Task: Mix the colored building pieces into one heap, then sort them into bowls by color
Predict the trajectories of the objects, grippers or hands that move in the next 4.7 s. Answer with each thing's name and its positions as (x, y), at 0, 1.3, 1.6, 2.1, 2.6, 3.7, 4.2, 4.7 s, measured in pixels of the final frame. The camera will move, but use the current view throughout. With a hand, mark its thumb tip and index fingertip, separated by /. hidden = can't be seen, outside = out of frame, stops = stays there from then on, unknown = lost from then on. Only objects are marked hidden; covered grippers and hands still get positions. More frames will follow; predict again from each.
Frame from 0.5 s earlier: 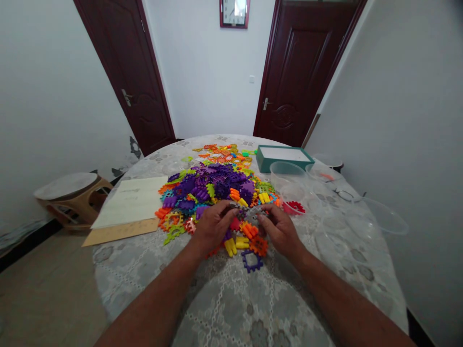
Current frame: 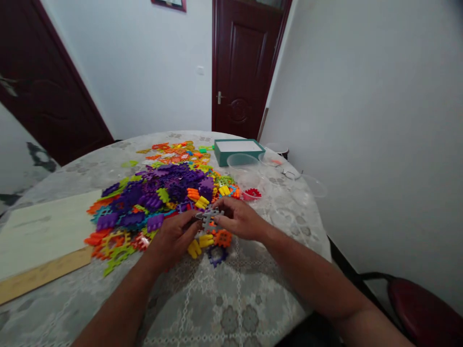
gray gear piece: (208, 218) (288, 220) stops
orange gear piece: (223, 237) (222, 240) (222, 235) (229, 220) (227, 212) (235, 215) (241, 197) (278, 185)
orange ridged block: (211, 228) (211, 228) (214, 229) (212, 228) (210, 228) (202, 215) stops
left hand: (201, 223)/(205, 223) (204, 232)/(208, 224) (208, 232)/(215, 221) (206, 232)/(207, 229) (207, 234)/(210, 222) (206, 238)/(208, 230) (201, 237)/(203, 235) (201, 229)/(201, 234)
right hand: (217, 219)/(213, 213) (231, 243)/(228, 236) (228, 239)/(224, 239) (233, 216)/(230, 219) (230, 215)/(227, 210) (233, 217)/(230, 213) (250, 201)/(242, 195) (281, 181)/(278, 177)

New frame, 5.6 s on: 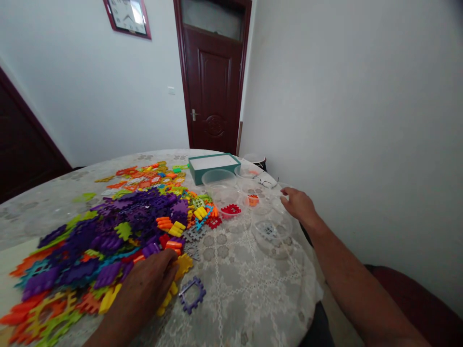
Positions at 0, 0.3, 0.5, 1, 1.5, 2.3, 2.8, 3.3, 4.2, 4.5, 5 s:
yellow gear piece: (184, 264) (184, 264) (184, 264) (184, 264) (184, 264) (184, 264) (184, 264) (184, 264) (196, 256) stops
yellow ridged block: hidden hidden hidden hidden hidden hidden hidden hidden (171, 293) (179, 285) (177, 271)
yellow ridged block: (167, 299) (167, 299) (167, 299) (167, 299) (167, 299) (167, 299) (167, 299) (167, 299) (161, 301) (168, 292) (167, 281)
left hand: (175, 264)/(175, 270) (175, 264)/(175, 271) (175, 266)/(176, 271) (173, 266)/(175, 272) (174, 267)/(175, 271) (174, 268)/(173, 273) (174, 267)/(174, 271) (173, 265)/(173, 268) (158, 311)/(174, 285) (167, 301)/(174, 285) (165, 292)/(168, 280)
right hand: (283, 197)/(280, 192) (268, 197)/(263, 194) (261, 198)/(253, 195) (249, 203)/(243, 205) (246, 204)/(241, 205) (255, 200)/(252, 195) (254, 199)/(254, 202) (238, 209)/(235, 209) (202, 249)/(197, 246) (201, 252)/(198, 248) (202, 254)/(199, 251)

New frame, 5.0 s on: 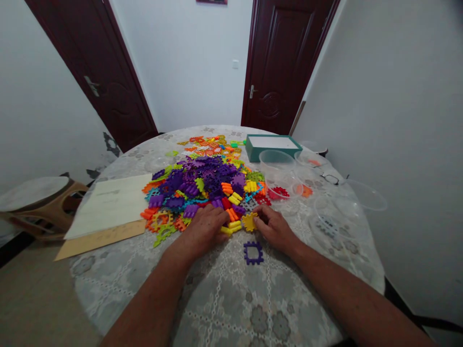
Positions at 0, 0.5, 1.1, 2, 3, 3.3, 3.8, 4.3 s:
yellow gear piece: (249, 222) (250, 222) (247, 225) (248, 225) (257, 207) (276, 160) (273, 175) (273, 175)
yellow ridged block: (234, 226) (234, 227) (247, 220) (247, 222) (258, 204) (276, 157) hidden hidden
yellow ridged block: (226, 229) (228, 216) (243, 223) (242, 228) (254, 209) (275, 162) hidden hidden
left hand: (224, 237)/(227, 230) (231, 221)/(230, 216) (235, 224)/(245, 216) (234, 233)/(237, 230) (229, 214)/(235, 209) (212, 202)/(214, 197) (193, 195)/(188, 189) (196, 197)/(193, 191)
right hand: (255, 221)/(252, 217) (255, 220)/(255, 218) (251, 226)/(247, 213) (253, 227)/(248, 222) (261, 210)/(258, 203) (282, 164)/(279, 159) (280, 165)/(277, 163) (242, 215)/(235, 206)

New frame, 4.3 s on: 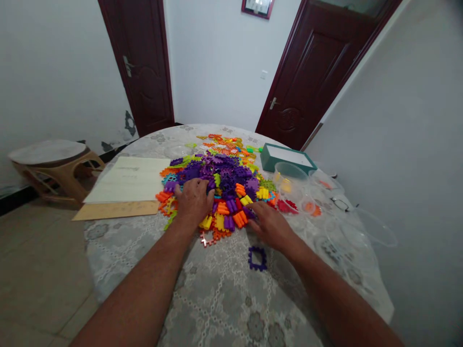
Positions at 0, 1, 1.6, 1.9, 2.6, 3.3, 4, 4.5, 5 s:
purple square frame piece: (257, 258) (257, 258) (257, 258) (257, 258) (260, 255) (241, 207) hidden hidden hidden
purple ridged block: (231, 205) (260, 213) (259, 214) (256, 216) (268, 208) (261, 211) (268, 196) (288, 151) (279, 154)
purple ridged block: (229, 223) (233, 217) (244, 213) (249, 216) (265, 209) (258, 214) (265, 199) (287, 153) hidden
left hand: (212, 191)/(209, 184) (232, 227)/(239, 212) (245, 222)/(256, 205) (251, 227)/(258, 205) (255, 265)/(256, 255) (246, 203)/(245, 209) (243, 207)/(244, 210) (240, 212)/(243, 211) (237, 214)/(240, 211)
right hand: (252, 219)/(247, 208) (263, 213)/(255, 208) (263, 218)/(255, 214) (255, 218)/(251, 214) (270, 207)/(264, 200) (264, 212)/(258, 203) (270, 197)/(265, 184) (284, 152)/(288, 147) (282, 150)/(282, 145)

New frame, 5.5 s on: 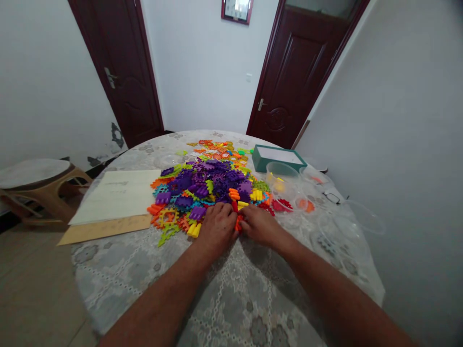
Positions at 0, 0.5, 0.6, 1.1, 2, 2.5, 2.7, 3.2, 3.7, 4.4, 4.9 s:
orange ridged block: (239, 224) (246, 214) (259, 203) (317, 192) (313, 209) stops
orange ridged block: (234, 195) (234, 195) (234, 195) (234, 195) (234, 195) (234, 195) (234, 195) (236, 207) (234, 211) (237, 211) (251, 212)
orange ridged block: (220, 215) (220, 215) (220, 215) (220, 215) hidden hidden hidden (222, 207) (221, 198) (231, 205) (241, 207)
yellow ridged block: (242, 205) (242, 205) (242, 205) (242, 205) (241, 210) (252, 204) (250, 206) hidden hidden (241, 210) (245, 212)
left hand: (236, 228)/(236, 222) (236, 220)/(240, 212) (235, 218)/(238, 210) (213, 203)/(213, 196) (226, 220)/(227, 214) (220, 221)/(221, 212) (221, 222)/(222, 214) (224, 210)/(223, 201) (223, 200)/(224, 200) (234, 207)/(235, 204) (242, 211)/(236, 211)
right hand: (243, 221)/(239, 217) (252, 216)/(245, 206) (264, 207)/(257, 197) (324, 194)/(320, 188) (245, 215)/(240, 207) (253, 209)/(250, 198) (251, 211)/(247, 200) (243, 212)/(232, 201) (241, 217)/(230, 206) (239, 213)/(237, 205) (239, 218)/(235, 207)

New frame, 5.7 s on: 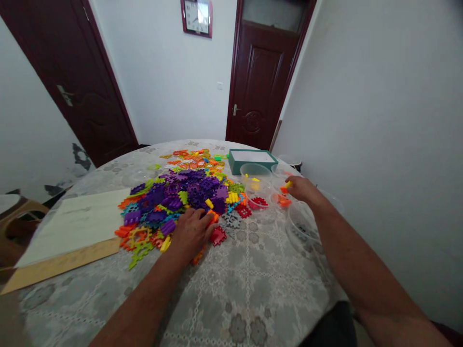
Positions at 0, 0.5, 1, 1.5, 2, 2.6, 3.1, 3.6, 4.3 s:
orange ridged block: (213, 217) (217, 219) (215, 218) (214, 209) (215, 214) (218, 216) (231, 223) (282, 189) (282, 189)
yellow ridged block: (289, 184) (269, 191) (235, 219) (235, 220) (262, 171) hidden hidden hidden hidden
left hand: (214, 224)/(214, 219) (215, 226)/(214, 223) (215, 225)/(213, 223) (210, 217)/(209, 216) (211, 220)/(213, 219) (214, 219)/(217, 219) (224, 227)/(228, 226) (222, 231)/(226, 228) (220, 229)/(222, 227)
right hand: (291, 189)/(287, 183) (269, 196)/(262, 190) (235, 223)/(230, 215) (238, 225)/(232, 219) (267, 176)/(261, 169) (249, 191)/(241, 192) (235, 229)/(227, 224) (292, 184)/(288, 179) (290, 226)/(281, 216)

